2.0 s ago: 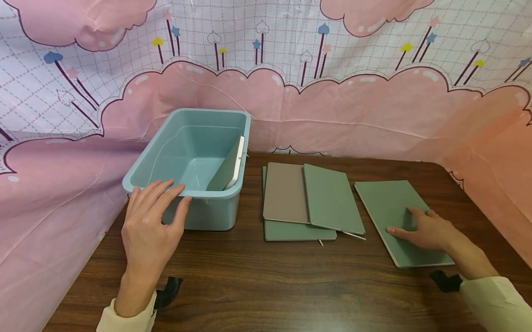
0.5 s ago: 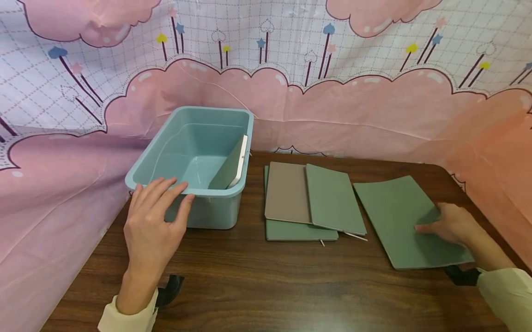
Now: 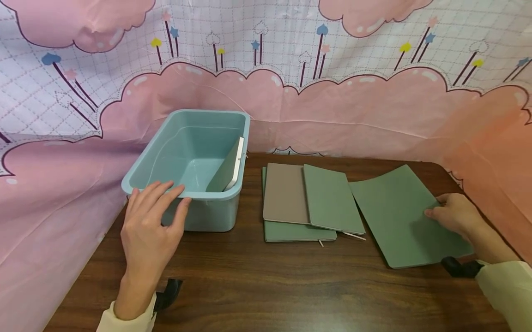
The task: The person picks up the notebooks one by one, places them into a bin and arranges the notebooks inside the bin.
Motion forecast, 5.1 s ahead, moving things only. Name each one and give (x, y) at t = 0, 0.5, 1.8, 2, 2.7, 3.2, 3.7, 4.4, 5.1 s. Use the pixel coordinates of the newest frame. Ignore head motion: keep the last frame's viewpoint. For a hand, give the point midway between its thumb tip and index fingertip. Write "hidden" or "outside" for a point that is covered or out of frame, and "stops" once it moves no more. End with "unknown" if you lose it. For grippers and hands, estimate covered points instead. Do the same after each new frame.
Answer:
large green notebook: (407, 219) (409, 213) (404, 163) (402, 157) (394, 136) (386, 126) (367, 120) (336, 114) (301, 111)
right hand: (433, 203) (437, 194) (426, 143) (424, 136) (418, 117) (409, 106) (388, 102) (360, 94) (326, 92)

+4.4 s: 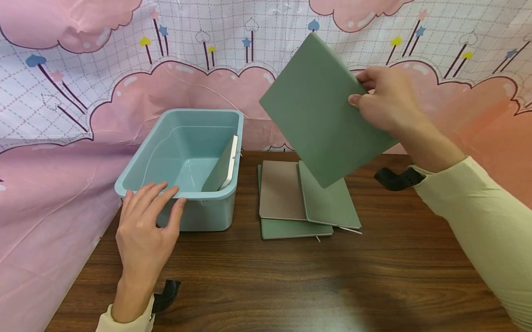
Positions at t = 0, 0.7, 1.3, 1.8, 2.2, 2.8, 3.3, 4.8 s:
large green notebook: (327, 111) (293, 108) (282, 104) (275, 106) (253, 117) (247, 137) (247, 136) (209, 158)
right hand: (351, 90) (317, 89) (306, 84) (291, 93) (274, 111) (252, 137) (250, 144) (248, 143)

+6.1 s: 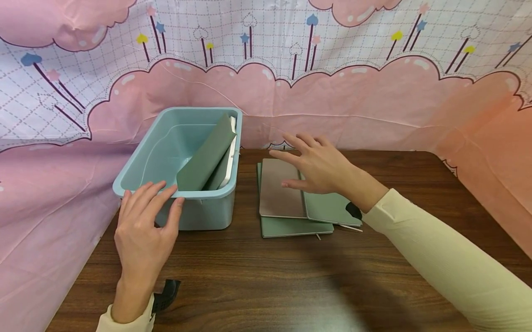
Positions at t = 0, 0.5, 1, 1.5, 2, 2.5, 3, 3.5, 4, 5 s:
small green notebook with ribbon: (328, 202) (328, 202) (328, 202) (328, 202) (325, 182) (325, 182) (326, 182) (329, 182) stops
right hand: (280, 169) (292, 177) (297, 189) (301, 196) (302, 203) (304, 200) (313, 195) (319, 192) stops

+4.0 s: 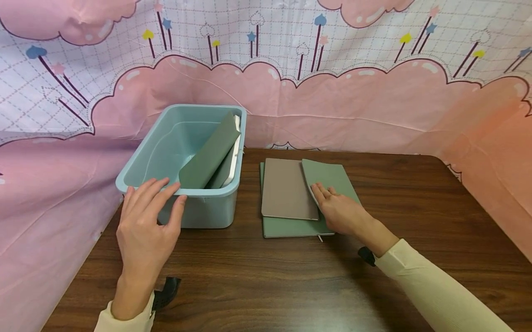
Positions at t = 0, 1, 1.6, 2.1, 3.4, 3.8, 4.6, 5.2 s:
small green notebook with ribbon: (333, 188) (336, 187) (342, 183) (342, 182) (328, 164) (326, 163) (323, 156) (315, 148)
right hand: (322, 196) (324, 194) (335, 187) (339, 186) (340, 172) (340, 170) (336, 164) (332, 157)

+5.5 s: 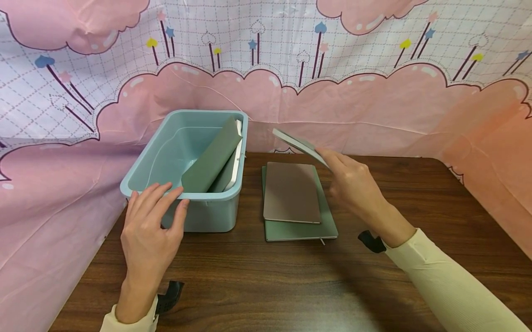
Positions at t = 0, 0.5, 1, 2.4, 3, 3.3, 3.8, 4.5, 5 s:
small green notebook with ribbon: (313, 151) (310, 149) (308, 145) (297, 136) (269, 128) (259, 128) (252, 135) stops
right hand: (332, 160) (330, 157) (329, 155) (319, 148) (294, 141) (282, 140) (267, 144) (256, 154) (259, 152)

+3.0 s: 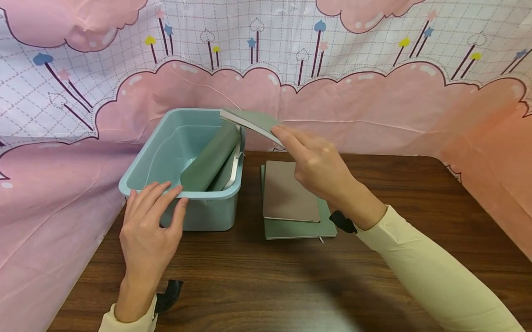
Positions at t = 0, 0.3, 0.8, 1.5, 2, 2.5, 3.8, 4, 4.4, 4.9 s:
small green notebook with ribbon: (269, 127) (258, 127) (251, 134) (248, 134) (248, 132) (242, 130) (203, 167) stops
right hand: (293, 140) (281, 139) (266, 143) (255, 152) (258, 151) (254, 154) (245, 149) (249, 148) (258, 149) (271, 157)

